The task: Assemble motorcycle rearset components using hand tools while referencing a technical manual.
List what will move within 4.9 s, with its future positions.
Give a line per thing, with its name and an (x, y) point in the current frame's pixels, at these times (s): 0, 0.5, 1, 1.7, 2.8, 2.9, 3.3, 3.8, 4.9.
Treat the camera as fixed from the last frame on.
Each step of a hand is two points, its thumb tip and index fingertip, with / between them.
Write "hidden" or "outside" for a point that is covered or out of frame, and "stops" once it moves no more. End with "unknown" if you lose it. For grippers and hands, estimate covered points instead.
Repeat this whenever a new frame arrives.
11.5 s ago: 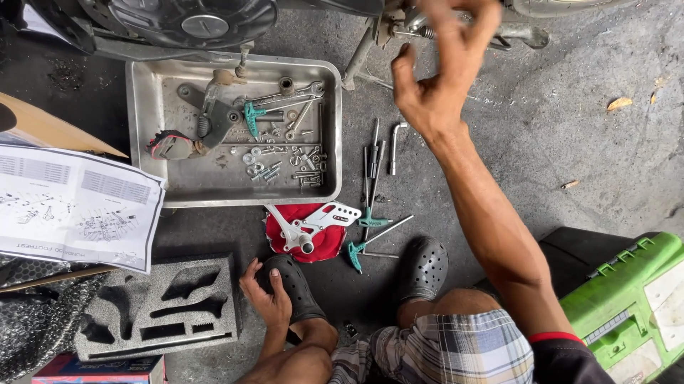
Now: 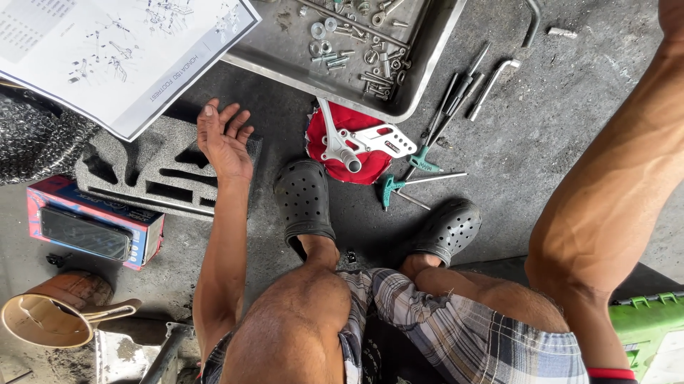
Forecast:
black ribbed toe peg: (208, 203) (208, 203) (208, 203) hidden (213, 204) (211, 204) (216, 212) (207, 174) (256, 112)
left hand: (207, 107)/(215, 102) (270, 111)/(262, 99) (288, 156)/(287, 147) (231, 199)/(206, 192) (230, 204)/(204, 194) (230, 205)/(200, 195) (222, 201)/(208, 201) (212, 177)/(194, 174) (252, 121)/(222, 103)

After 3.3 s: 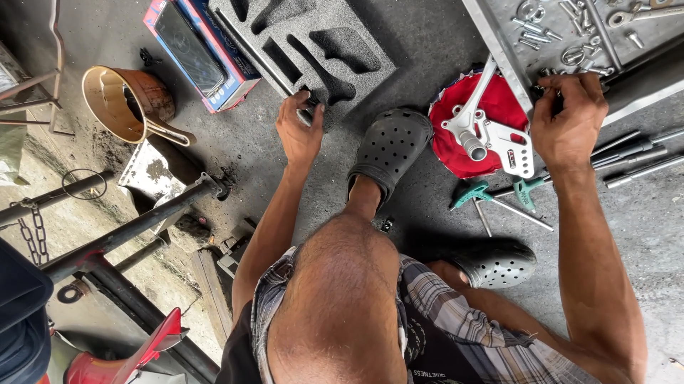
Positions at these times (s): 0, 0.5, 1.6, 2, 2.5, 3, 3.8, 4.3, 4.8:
black ribbed toe peg: (307, 111) (344, 72) (442, 41) (463, 71) (479, 77) (519, 48) (528, 58) (533, 54) (533, 54)
left hand: (319, 105)/(307, 96) (346, 78)/(337, 64) (435, 48)/(427, 8) (454, 67)/(472, 45) (473, 79)/(481, 57) (531, 55)/(545, 36) (533, 40)/(540, 30) (438, 117)/(444, 111) (448, 125)/(456, 122)
right hand: (552, 96)/(543, 81) (558, 91)/(548, 78) (552, 92)/(549, 80) (550, 92)/(548, 78) (555, 88)/(545, 81) (551, 152)/(547, 140) (577, 177)/(569, 168) (573, 177)/(568, 170) (553, 199)/(563, 196)

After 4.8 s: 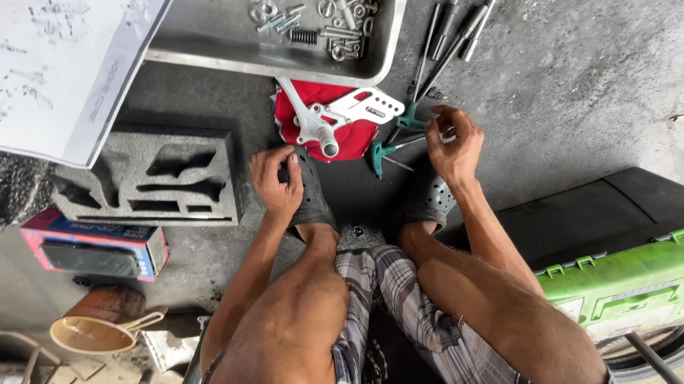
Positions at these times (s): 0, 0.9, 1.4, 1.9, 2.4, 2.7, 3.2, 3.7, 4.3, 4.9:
thin teal T-handle hex key: (416, 94) (597, 44) (586, 6) (496, 100) (489, 136) stops
thick teal T-handle hex key: (398, 147) (398, 147) (398, 147) (398, 147) (432, 147) (600, 48) outside outside outside outside
left hand: (293, 155)/(294, 149) (317, 118)/(319, 110) (394, 107)/(398, 95) (386, 99)/(398, 92) (410, 121)/(424, 115) outside outside outside outside (628, 1)/(614, 14)
right hand: (429, 122)/(433, 114) (576, 97)/(624, 52) (605, 42)/outside (458, 148)/(478, 122) (401, 176)/(419, 157) (587, 106)/(628, 65) (600, 46)/outside (610, 41)/outside (581, 10)/(580, 4) (588, 40)/(590, 30)

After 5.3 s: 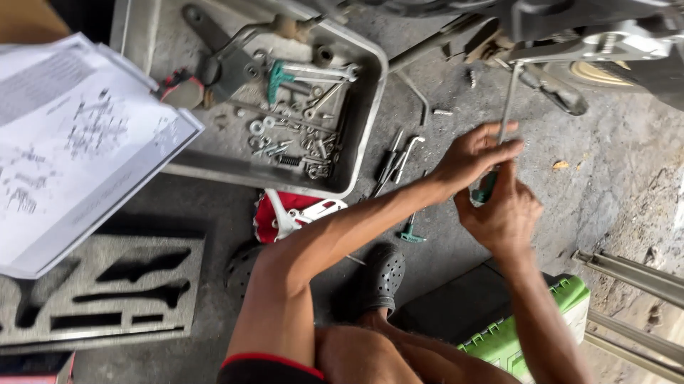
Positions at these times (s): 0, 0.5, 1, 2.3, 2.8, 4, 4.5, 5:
thick teal T-handle hex key: (502, 133) (522, 150) (548, 154) (529, 141) (521, 139) (542, 151) (542, 151) (538, 145)
left hand: (523, 145)/(520, 127) (545, 67)/(559, 71) (557, 73)/(555, 67) (541, 75)/(541, 76) (534, 77)/(542, 74) (553, 80)/(568, 69) (553, 80)/(568, 71) (554, 78)/(572, 74)
right hand: (463, 191)/(490, 171) (527, 165)/(505, 160) (533, 160)/(538, 156) (518, 158)/(523, 161) (516, 162)/(507, 158) (548, 153)/(522, 140) (540, 147)/(530, 147) (532, 154)/(531, 152)

